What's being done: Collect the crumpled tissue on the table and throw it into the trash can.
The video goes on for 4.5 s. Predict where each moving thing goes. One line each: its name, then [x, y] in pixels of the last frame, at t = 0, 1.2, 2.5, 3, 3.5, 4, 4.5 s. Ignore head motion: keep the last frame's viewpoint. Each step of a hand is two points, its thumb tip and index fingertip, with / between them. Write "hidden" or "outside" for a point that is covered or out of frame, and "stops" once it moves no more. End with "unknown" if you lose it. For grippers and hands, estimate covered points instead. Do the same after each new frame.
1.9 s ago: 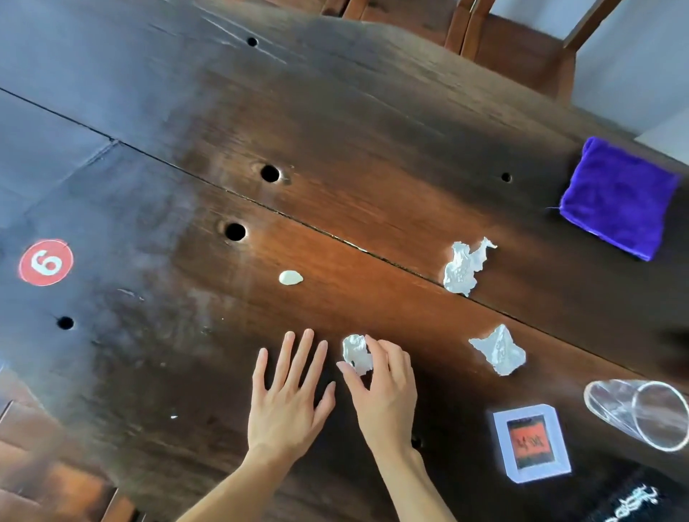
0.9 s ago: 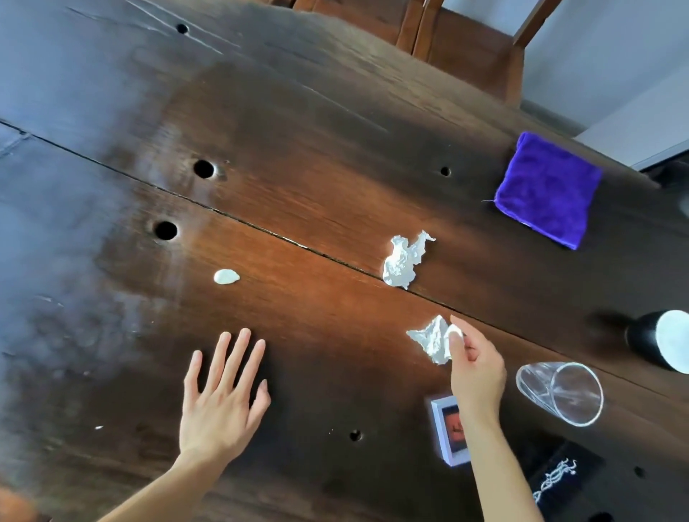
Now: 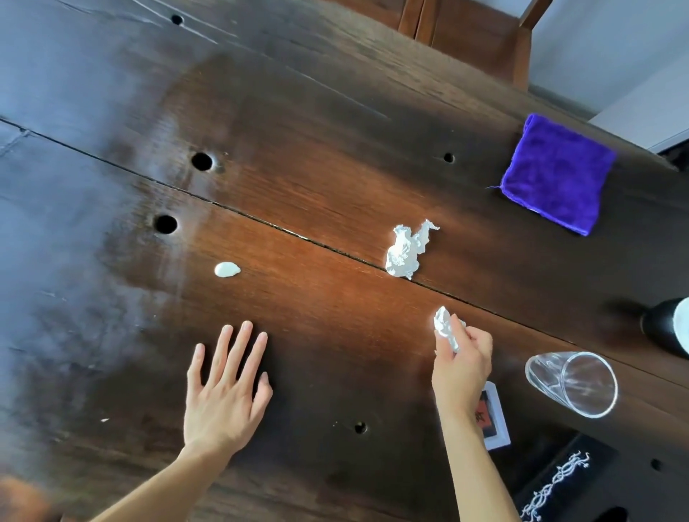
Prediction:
crumpled white tissue: [445, 328] [407, 240] [403, 267] [399, 339] [460, 437] outside outside
left hand: [257, 377]/[254, 335] [257, 378]/[255, 337] [258, 377]/[255, 335] [265, 378]/[258, 332] [297, 429]/[305, 357] outside outside
right hand: [440, 336]/[452, 319] [421, 241]/[412, 221] [400, 282]/[404, 261] [399, 346]/[402, 339] [461, 456]/[467, 418] outside outside

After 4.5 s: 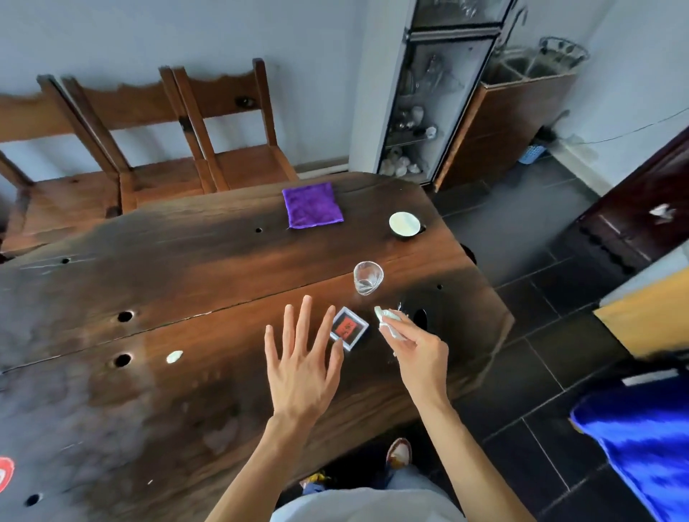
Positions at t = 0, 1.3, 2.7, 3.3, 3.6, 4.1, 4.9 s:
crumpled white tissue: [386, 321] [597, 369] [573, 239] [551, 212] [534, 208] [500, 210] [471, 253]
left hand: [337, 339]/[326, 308] [611, 372]/[600, 339] [590, 219]/[576, 204] [585, 187]/[568, 175] [558, 184]/[543, 172] [513, 189]/[498, 180] [467, 235]/[456, 231]
right hand: [383, 332]/[387, 319] [686, 389]/outside [627, 212]/[625, 201] [608, 178]/[605, 167] [580, 173]/[578, 159] [531, 176]/[524, 166] [482, 227]/[477, 222]

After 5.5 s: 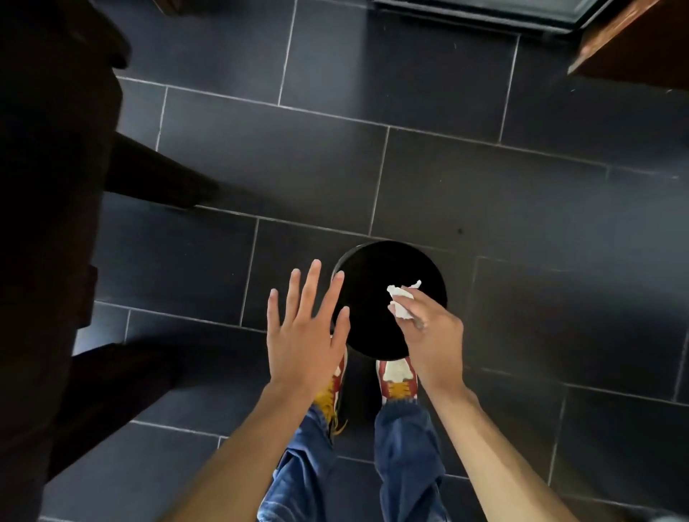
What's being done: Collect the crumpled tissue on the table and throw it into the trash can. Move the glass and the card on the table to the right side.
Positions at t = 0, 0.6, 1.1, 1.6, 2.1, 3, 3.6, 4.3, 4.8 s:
crumpled white tissue: [402, 300] [379, 280] [379, 280] [379, 280] [379, 280] [379, 280] [379, 280] hidden hidden
left hand: [342, 310]/[334, 273] [337, 319]/[331, 286] [347, 335]/[338, 293] outside/[351, 371] unknown
right hand: [397, 314]/[391, 292] [386, 310]/[393, 295] [420, 336]/[431, 301] outside/[532, 378] unknown

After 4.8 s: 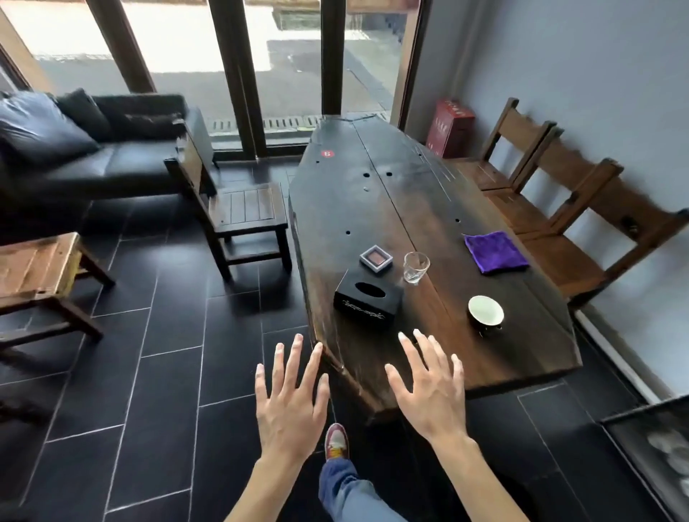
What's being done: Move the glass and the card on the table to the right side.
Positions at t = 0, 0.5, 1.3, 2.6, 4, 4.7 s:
clear drinking glass: [416, 268] [416, 268] [416, 268] [416, 268] [438, 286] [433, 314]
left hand: [322, 382]/[315, 348] [306, 296]/[307, 275] [323, 240]/[337, 230] [409, 251]/[419, 249] stops
right hand: [393, 368]/[403, 339] [358, 298]/[372, 285] [353, 256]/[375, 260] [402, 261]/[427, 271] [423, 276]/[452, 286] [415, 305]/[447, 316]

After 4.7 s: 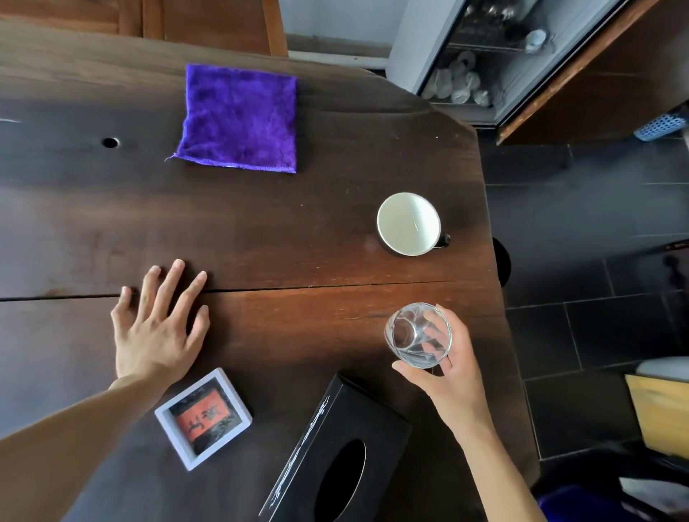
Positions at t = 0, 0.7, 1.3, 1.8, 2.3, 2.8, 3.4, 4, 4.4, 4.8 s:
red card in white square frame: [203, 418] [203, 418] [203, 418] [214, 401] [280, 289] [280, 238] [276, 238] stops
right hand: [391, 369]/[429, 310] [315, 381]/[359, 274] [229, 467]/[190, 385] [230, 438]/[195, 371] [284, 327]/[277, 258] [283, 267]/[281, 205] [277, 268]/[277, 206] [284, 264]/[292, 206] [280, 260]/[296, 188] [418, 307]/[444, 237]

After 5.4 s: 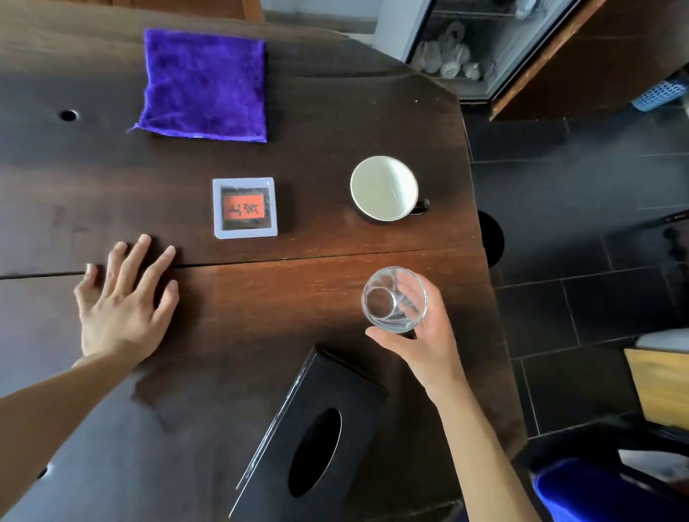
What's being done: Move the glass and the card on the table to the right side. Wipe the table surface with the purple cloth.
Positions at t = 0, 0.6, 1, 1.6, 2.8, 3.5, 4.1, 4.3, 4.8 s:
clear drinking glass: [394, 300] [411, 315] [409, 315] [408, 314] [408, 314] hidden hidden hidden hidden
left hand: [168, 284]/[166, 253] [167, 283]/[164, 250] [169, 284]/[165, 252] [166, 286]/[165, 252] [166, 289]/[168, 252] outside outside stops
right hand: [367, 334]/[401, 278] [378, 345]/[420, 294] [389, 357]/[421, 294] [456, 266]/[455, 236] [241, 219]/[254, 184] [168, 117]/[179, 92] [149, 82]/[167, 49] [152, 65]/[169, 38] [140, 67]/[165, 40]

